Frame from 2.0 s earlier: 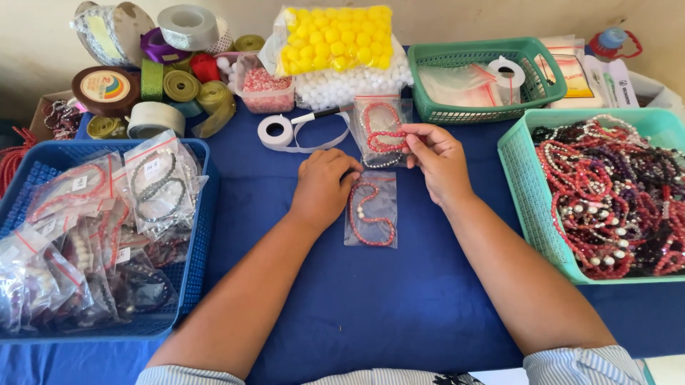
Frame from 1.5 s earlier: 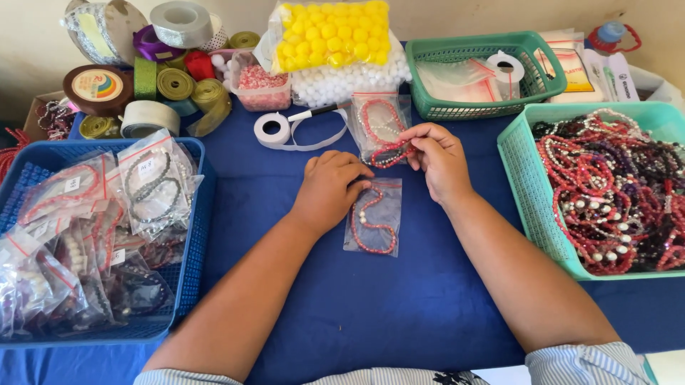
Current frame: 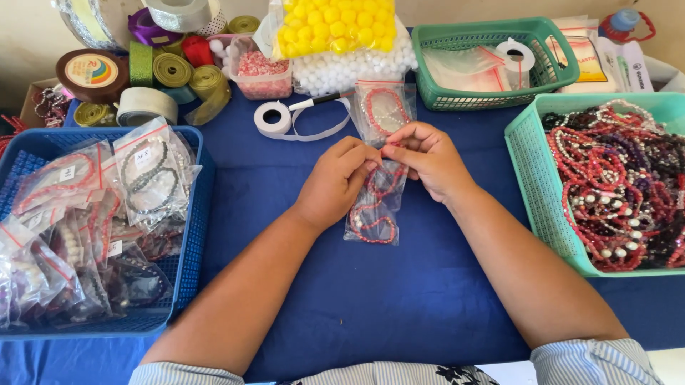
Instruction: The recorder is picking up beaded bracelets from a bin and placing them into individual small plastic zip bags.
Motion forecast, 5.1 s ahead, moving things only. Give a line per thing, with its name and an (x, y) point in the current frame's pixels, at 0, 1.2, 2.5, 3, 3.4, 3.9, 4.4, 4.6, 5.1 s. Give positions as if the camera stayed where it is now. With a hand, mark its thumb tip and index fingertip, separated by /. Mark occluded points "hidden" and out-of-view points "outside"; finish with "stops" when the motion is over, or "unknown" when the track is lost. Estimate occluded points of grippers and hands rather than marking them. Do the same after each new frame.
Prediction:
clear zip bag with red beads: (375, 203) (371, 209) (372, 142) (374, 137) (371, 138) (381, 159) (378, 180) (375, 186) (374, 190)
red beaded bracelet: (385, 173) (384, 190) (368, 143) (368, 134) (364, 137) (376, 151) (374, 178) (371, 185) (369, 189)
left hand: (373, 165)/(378, 159) (376, 165)/(377, 161) (369, 154)/(366, 134) (368, 161)/(364, 141) (374, 168)/(372, 146) (368, 158)/(372, 150) stops
right hand: (389, 148)/(391, 143) (389, 165)/(386, 162) (385, 165)/(386, 146) (389, 156)/(389, 149) (386, 163)/(386, 152) (390, 155)/(388, 144) (390, 153)/(383, 154) (393, 149)/(386, 149) (386, 155)/(380, 154)

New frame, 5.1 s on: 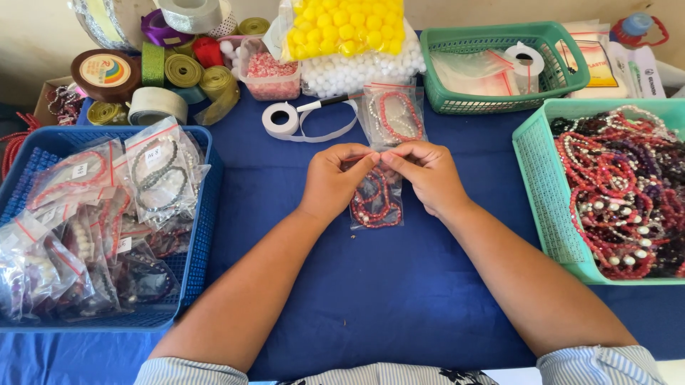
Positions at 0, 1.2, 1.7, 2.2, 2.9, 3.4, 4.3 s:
clear zip bag with red beads: (377, 192) (389, 195) (383, 189) (380, 192) (381, 184) (384, 192) (390, 157)
red beaded bracelet: (372, 191) (385, 194) (379, 189) (377, 193) (376, 186) (381, 193) (389, 162)
right hand: (390, 157)/(383, 156) (390, 160)/(385, 155) (392, 156)/(388, 150) (389, 160)/(384, 156) (398, 148)/(395, 146) (390, 157)/(387, 154) (417, 134)/(413, 134)

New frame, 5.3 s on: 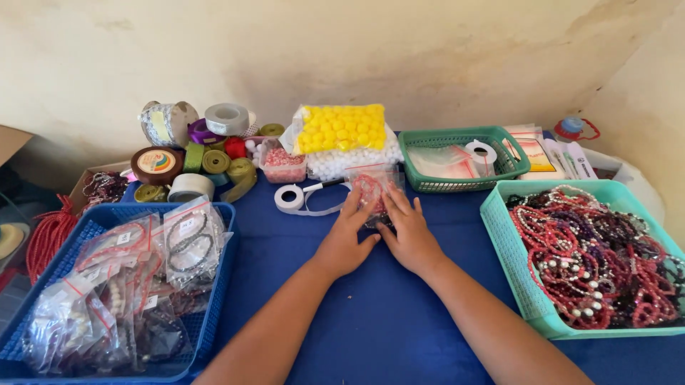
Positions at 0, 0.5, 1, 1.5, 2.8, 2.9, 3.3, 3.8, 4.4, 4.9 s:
clear zip bag with red beads: (368, 198) (366, 191) (354, 189) stops
red beaded bracelet: (367, 196) (364, 190) (350, 194) stops
empty clear zip bag: hidden hidden hidden hidden (439, 165) (440, 164) (433, 161) (388, 231) (353, 244) (351, 247)
left hand: (377, 239)/(375, 199) (375, 236)/(371, 200) (388, 215)/(395, 210) (422, 161)/(426, 159) (426, 167)/(420, 160) (428, 161)/(423, 160) (415, 153)/(420, 151) (366, 214)/(361, 211) (328, 237)/(328, 226) (359, 248)/(355, 239)
right hand: (380, 225)/(385, 195) (379, 226)/(382, 193) (403, 219)/(411, 199) (460, 164)/(455, 158) (461, 164)/(454, 164) (462, 165)/(458, 165) (457, 162)/(451, 159) (401, 219)/(400, 211) (378, 236)/(379, 217) (371, 241)/(376, 221)

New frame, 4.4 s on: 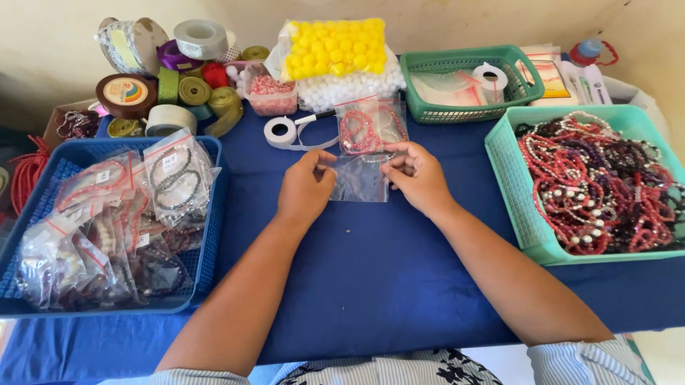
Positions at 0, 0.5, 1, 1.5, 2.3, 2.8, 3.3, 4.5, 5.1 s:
empty clear zip bag: (359, 179) (358, 185) (345, 187) (345, 186) (343, 193) (355, 201) (358, 204) (358, 202) (357, 199)
left hand: (332, 171)/(332, 160) (366, 180)/(363, 170) (373, 184)/(363, 182) (363, 179)/(363, 176) (372, 186)/(365, 182) (362, 176)/(360, 174) (364, 175)/(360, 177) (365, 176)/(348, 187) (363, 173)/(355, 171)
right hand: (384, 170)/(386, 150) (378, 175)/(383, 155) (372, 183)/(379, 162) (371, 184)/(370, 171) (370, 184)/(366, 171) (373, 180)/(370, 174) (368, 191)/(370, 160) (374, 177)/(375, 171) (374, 175)/(372, 168)

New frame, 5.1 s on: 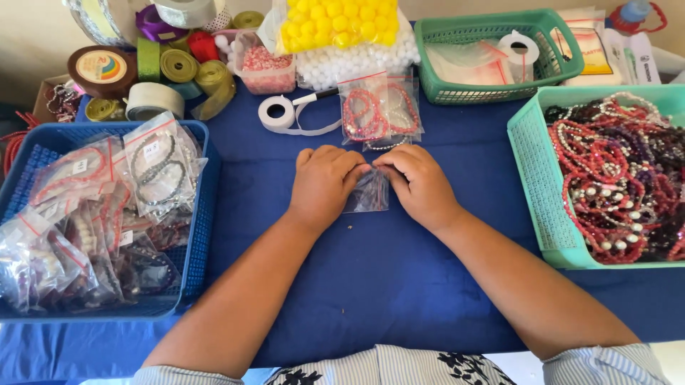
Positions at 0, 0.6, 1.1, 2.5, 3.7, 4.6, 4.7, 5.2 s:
empty clear zip bag: (363, 190) (377, 203) (369, 210) stops
purple bracelet with white pearls: hidden hidden hidden (632, 140) (562, 122) (373, 198) stops
left hand: (369, 169)/(360, 166) (379, 181)/(372, 175) (449, 187)/(443, 180) (612, 141)/(608, 134) (546, 96)/(547, 89) (371, 193)/(364, 184) (374, 193)/(370, 181) (368, 184)/(369, 175)
right hand: (381, 171)/(379, 163) (390, 181)/(385, 171) (452, 198)/(455, 178) (642, 156)/(644, 149) (589, 120)/(601, 94) (382, 182)/(379, 176) stops

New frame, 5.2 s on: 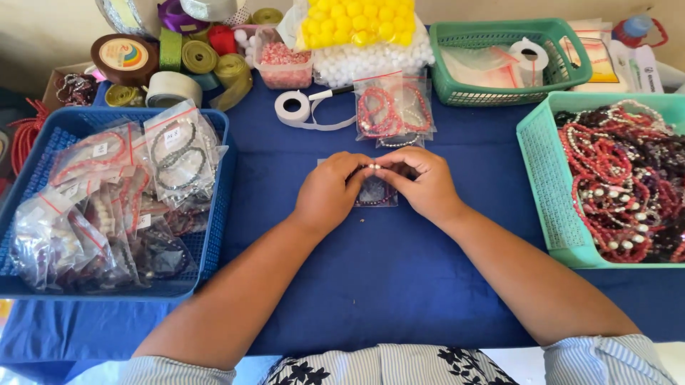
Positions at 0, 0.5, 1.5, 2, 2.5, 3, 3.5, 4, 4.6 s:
empty clear zip bag: (367, 189) (367, 189) (371, 182) (373, 181) (364, 173) (362, 169) (359, 168) (364, 189) (363, 188)
purple bracelet with white pearls: (372, 186) (372, 183) (393, 147) (394, 143) (401, 139) (402, 144) (396, 155) (402, 163) (393, 166)
left hand: (368, 171)/(369, 163) (367, 168)/(367, 160) (391, 216)/(362, 125) (390, 211)/(374, 127) (381, 192)/(366, 135) (381, 190)/(369, 133) (386, 186)/(367, 133) (371, 167)/(366, 172) (368, 160)/(363, 165)
right hand: (380, 174)/(379, 164) (386, 167)/(380, 158) (420, 142)/(419, 131) (424, 138)/(422, 127) (429, 135)/(428, 124) (429, 138)/(427, 128) (421, 150)/(417, 140) (424, 144)/(422, 133) (415, 148)/(413, 138)

